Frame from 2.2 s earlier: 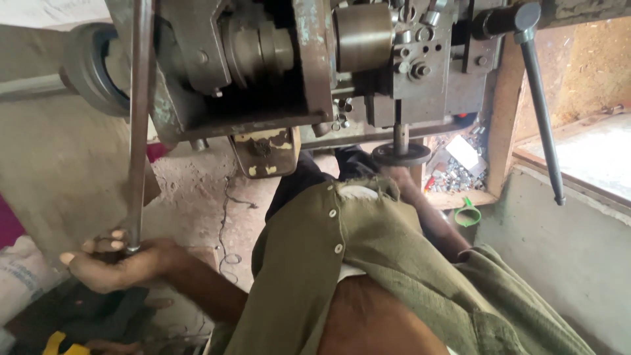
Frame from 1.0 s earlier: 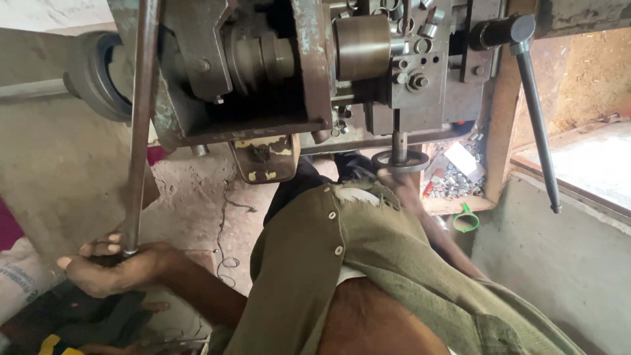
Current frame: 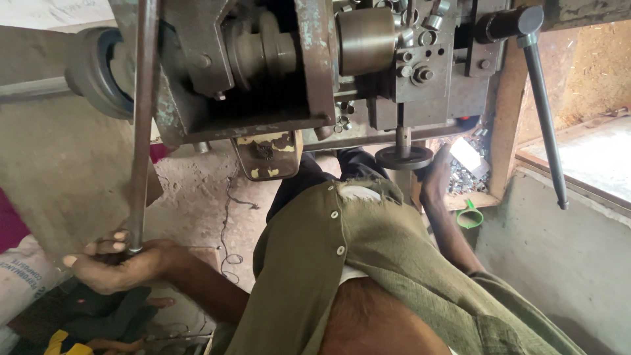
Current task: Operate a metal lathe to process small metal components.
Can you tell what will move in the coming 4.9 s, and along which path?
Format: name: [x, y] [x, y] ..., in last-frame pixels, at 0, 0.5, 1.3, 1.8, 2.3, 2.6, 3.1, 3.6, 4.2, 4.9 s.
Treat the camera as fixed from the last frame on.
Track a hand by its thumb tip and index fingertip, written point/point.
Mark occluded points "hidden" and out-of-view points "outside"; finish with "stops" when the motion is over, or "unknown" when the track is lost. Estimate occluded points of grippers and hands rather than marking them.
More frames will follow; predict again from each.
left hand: [112, 246]/[71, 260] [113, 239]/[73, 257] [104, 240]/[71, 263] [110, 239]/[65, 262] [111, 238]/[72, 263] [114, 238]/[78, 260] [117, 236]/[76, 257] [73, 261]/[97, 244] [109, 237]/[69, 256] [114, 235]/[68, 258]
right hand: [450, 145]/[417, 156] [419, 171]/[412, 172] [406, 165]/[403, 162] [449, 150]/[417, 151] [451, 145]/[421, 150] [398, 163]/[399, 156] [384, 174]/[375, 172] [392, 173]/[388, 171] [446, 149]/[419, 154] [402, 160]/[404, 159]

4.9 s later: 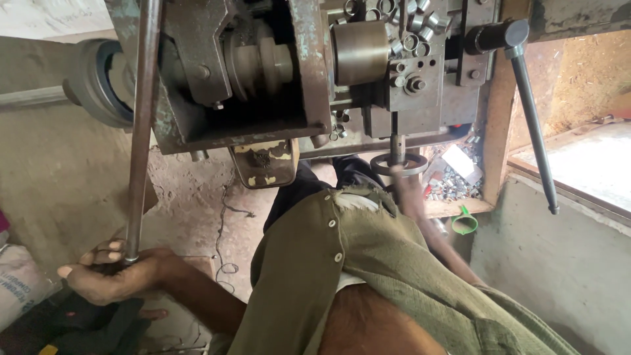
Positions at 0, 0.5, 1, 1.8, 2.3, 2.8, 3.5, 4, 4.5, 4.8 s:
left hand: [111, 245]/[64, 269] [110, 245]/[77, 266] [95, 247]/[76, 254] [104, 247]/[67, 268] [103, 248]/[65, 270] [112, 244]/[76, 267] [105, 241]/[66, 263] [104, 247]/[64, 269] [102, 252]/[60, 270] [109, 248]/[71, 272]
right hand: [397, 167]/[398, 166] [375, 190]/[374, 182] [382, 180]/[386, 165] [448, 152]/[416, 162] [431, 154]/[408, 172] [400, 184]/[390, 183] [414, 168]/[400, 165] [439, 155]/[414, 161] [445, 149]/[416, 154] [420, 159]/[406, 162]

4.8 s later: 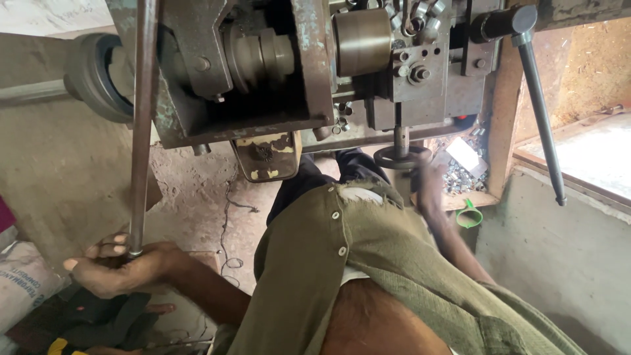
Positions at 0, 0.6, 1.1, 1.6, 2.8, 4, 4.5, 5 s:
left hand: [114, 240]/[78, 263] [114, 241]/[91, 259] [98, 246]/[60, 264] [105, 240]/[62, 257] [112, 242]/[81, 260] [115, 238]/[66, 260] [115, 240]/[75, 261] [121, 239]/[78, 258]
right hand: [425, 154]/[411, 157] [374, 172]/[375, 163] [406, 173]/[402, 168] [442, 147]/[413, 148] [406, 167]/[401, 162] [427, 151]/[411, 152] [452, 145]/[420, 156] [427, 152]/[412, 156]

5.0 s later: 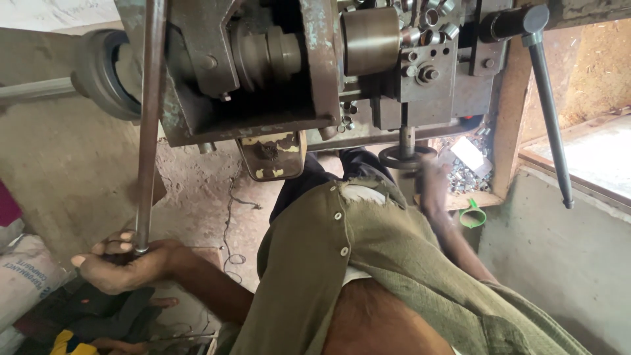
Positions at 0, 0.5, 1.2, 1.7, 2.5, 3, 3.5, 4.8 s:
left hand: [122, 238]/[80, 258] [121, 236]/[88, 257] [112, 240]/[77, 260] [116, 239]/[77, 261] [119, 239]/[79, 263] [120, 238]/[85, 259] [108, 238]/[77, 257] [116, 242]/[81, 257]
right hand: [429, 150]/[415, 154] [400, 171]/[395, 172] [415, 163]/[411, 150] [454, 148]/[421, 149] [439, 151]/[415, 153] [399, 179]/[391, 176] [401, 163]/[391, 163] [452, 144]/[426, 147]

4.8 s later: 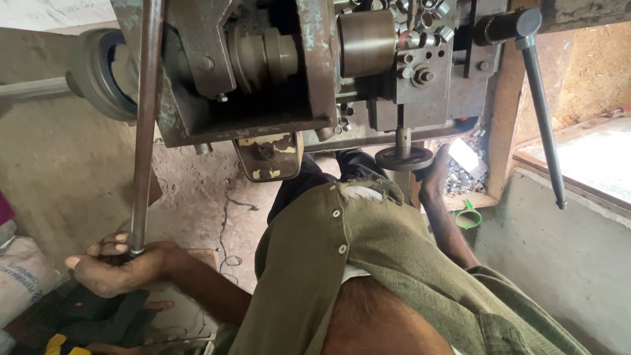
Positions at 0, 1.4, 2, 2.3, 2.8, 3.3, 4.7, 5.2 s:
long steel lever: [145, 128] [145, 126] [147, 127] [140, 128] [146, 135] [161, 138] [132, 136] [137, 133]
round metal handwheel: [404, 158] [404, 156] [405, 161] [399, 163] [399, 164] [397, 163] [376, 150] [376, 150]
left hand: [113, 241]/[78, 256] [110, 239]/[76, 261] [114, 243]/[83, 262] [106, 246]/[76, 256] [124, 241]/[96, 256] [146, 239]/[121, 255] [99, 234]/[122, 223] [101, 210]/[125, 203]
right hand: [449, 148]/[423, 151] [409, 165]/[406, 158] [377, 171]/[377, 165] [413, 171]/[408, 168] [416, 175]/[415, 169] [419, 176]/[418, 169] [424, 118]/[439, 101] [403, 51]/outside

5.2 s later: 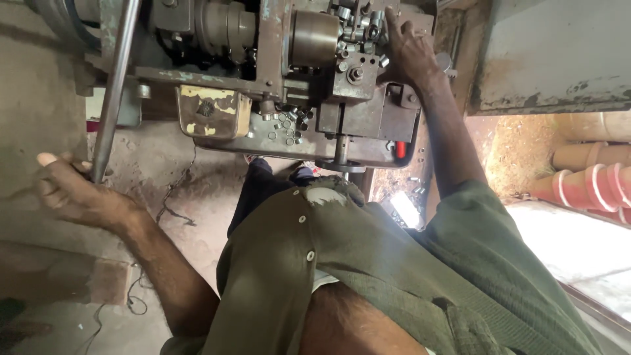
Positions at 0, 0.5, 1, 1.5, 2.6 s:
long steel lever: [114, 91] [126, 84] [130, 86] [129, 92] [132, 112]
left hand: [45, 161]/[75, 163] [62, 161]/[86, 162] [66, 160]/[93, 162] [63, 161]/[94, 164] [67, 166]/[96, 168]
right hand: [377, 86]/[396, 5] [381, 74]/[386, 13] [361, 51]/[360, 26] [371, 36]/[376, 18] [371, 32]/[366, 26]

